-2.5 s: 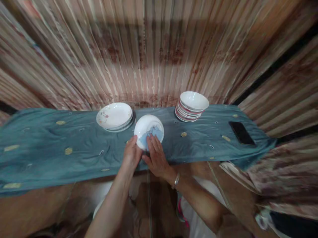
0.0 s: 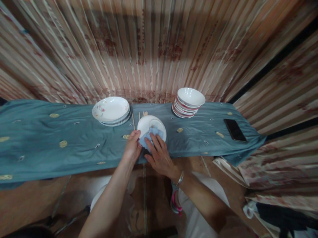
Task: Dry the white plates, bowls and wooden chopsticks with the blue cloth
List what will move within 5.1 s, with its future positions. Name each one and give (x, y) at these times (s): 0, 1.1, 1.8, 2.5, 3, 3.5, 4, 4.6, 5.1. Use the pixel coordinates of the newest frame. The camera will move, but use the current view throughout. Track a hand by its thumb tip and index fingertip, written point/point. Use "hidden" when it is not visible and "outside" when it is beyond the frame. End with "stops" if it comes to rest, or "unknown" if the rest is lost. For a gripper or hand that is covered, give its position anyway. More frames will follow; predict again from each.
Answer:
blue cloth: (150, 136) (155, 114) (162, 129) (166, 134) (155, 136) (152, 132) (156, 137) (153, 133) (157, 138)
left hand: (143, 130)/(139, 133) (152, 136)/(151, 137) (148, 135)/(147, 134) (141, 131)/(138, 132) (139, 129)/(146, 129) (138, 128)/(148, 127) (134, 127)/(148, 128) (138, 128)/(150, 128) (145, 132)/(144, 134)
right hand: (145, 156)/(145, 140) (157, 122)/(151, 114) (166, 126)/(161, 123) (158, 149)/(163, 133) (147, 156)/(148, 139) (145, 147)/(145, 132) (149, 157)/(148, 142) (149, 148)/(147, 134) (154, 154)/(152, 140)

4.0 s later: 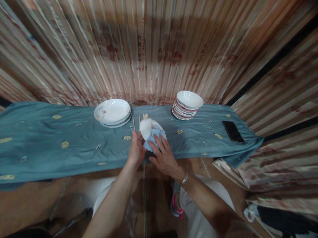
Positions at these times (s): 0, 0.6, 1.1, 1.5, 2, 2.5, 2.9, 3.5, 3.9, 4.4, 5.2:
blue cloth: (156, 138) (153, 134) (157, 139) (162, 136) (157, 126) (150, 130) (154, 120) (163, 127) (165, 134) (164, 140) (152, 133)
left hand: (135, 128)/(149, 130) (138, 129)/(150, 129) (145, 133)/(144, 135) (147, 134)/(145, 134) (148, 136)/(147, 134) (149, 139)/(147, 134) (154, 139)/(153, 139) (152, 138)/(151, 138) (149, 136)/(147, 135) (148, 136)/(146, 135) (140, 133)/(147, 134)
right hand: (149, 157)/(148, 142) (149, 148)/(147, 135) (154, 154)/(152, 141) (159, 147)/(158, 136) (156, 135)/(154, 126) (146, 146)/(141, 134) (154, 129)/(149, 121) (166, 129)/(163, 122) (164, 141)/(165, 131) (155, 158)/(161, 141) (144, 151)/(142, 138)

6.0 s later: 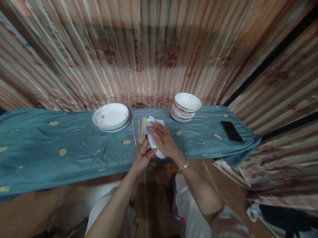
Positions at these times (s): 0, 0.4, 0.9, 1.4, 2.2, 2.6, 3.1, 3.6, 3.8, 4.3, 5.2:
plain white plate: (157, 140) (157, 139) (155, 140) (153, 138) (156, 139) (154, 138) (154, 136) (156, 135) (160, 134) (175, 135) (189, 136)
blue cloth: (153, 124) (158, 123) (164, 134) (162, 139) (158, 125) (163, 131) (165, 143) (170, 138) (175, 136) (196, 138) (209, 138)
left hand: (159, 149)/(156, 142) (158, 149)/(155, 142) (154, 146)/(152, 137) (152, 146)/(149, 139) (156, 147)/(153, 137) (154, 146)/(151, 137) (153, 144)/(150, 138) (156, 142)/(154, 135) (159, 143)/(158, 135) (160, 143)/(158, 137) (183, 153)/(182, 143)
right hand: (154, 134)/(147, 129) (162, 126)/(155, 121) (164, 140)/(163, 132) (158, 153)/(157, 139) (157, 131)/(153, 124) (163, 136)/(161, 129) (155, 159)/(161, 141) (169, 148)/(165, 136) (176, 142)/(173, 131) (193, 137)/(191, 139) (204, 137)/(206, 140)

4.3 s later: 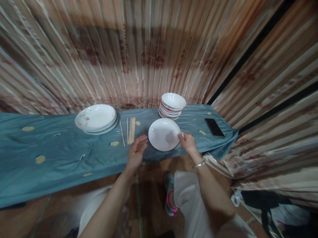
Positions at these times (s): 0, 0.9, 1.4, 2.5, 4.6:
plain white plate: (164, 134) (177, 135) stops
blue cloth: (182, 136) (195, 134) (198, 133) (151, 141) (128, 144)
left hand: (147, 142)/(146, 137) (170, 150)/(170, 141) (174, 151)/(173, 142) (143, 142)/(142, 136) (103, 139)/(100, 132)
right hand: (180, 135)/(179, 137) (190, 134)/(193, 137) (195, 133)/(197, 136) (158, 133)/(158, 134) unknown

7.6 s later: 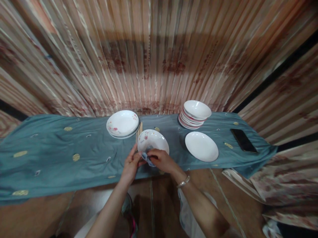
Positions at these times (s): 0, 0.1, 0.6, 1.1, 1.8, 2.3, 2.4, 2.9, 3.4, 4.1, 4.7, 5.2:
blue cloth: (149, 158) (145, 156) (143, 139) (155, 134) (157, 158) (145, 151) (145, 149) (145, 141) (154, 142) (153, 159) (146, 150) (147, 142)
right hand: (151, 158)/(144, 159) (148, 156)/(142, 156) (145, 144)/(141, 140) (155, 141)/(151, 137) (160, 159)/(156, 158) (149, 157)/(140, 152) (148, 155)/(139, 149) (147, 149)/(142, 139) (153, 149)/(149, 139) (158, 163)/(150, 157) (147, 157)/(140, 149) (147, 149)/(144, 139)

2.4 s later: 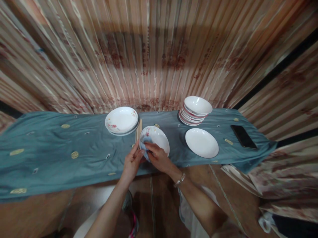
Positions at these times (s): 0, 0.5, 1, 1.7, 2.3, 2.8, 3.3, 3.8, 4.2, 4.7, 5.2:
blue cloth: (145, 146) (145, 138) (154, 138) (153, 153) (146, 145) (147, 136) (156, 134) (162, 144) (161, 155) (152, 161) (144, 144)
right hand: (148, 152)/(139, 146) (146, 146)/(141, 136) (153, 145)/(149, 136) (158, 160)/(150, 154) (147, 154)/(140, 146) (147, 146)/(144, 136) (153, 143)/(151, 135) (159, 148)/(159, 147) (160, 157)/(161, 156) (150, 162)/(146, 157) (145, 151)/(139, 140)

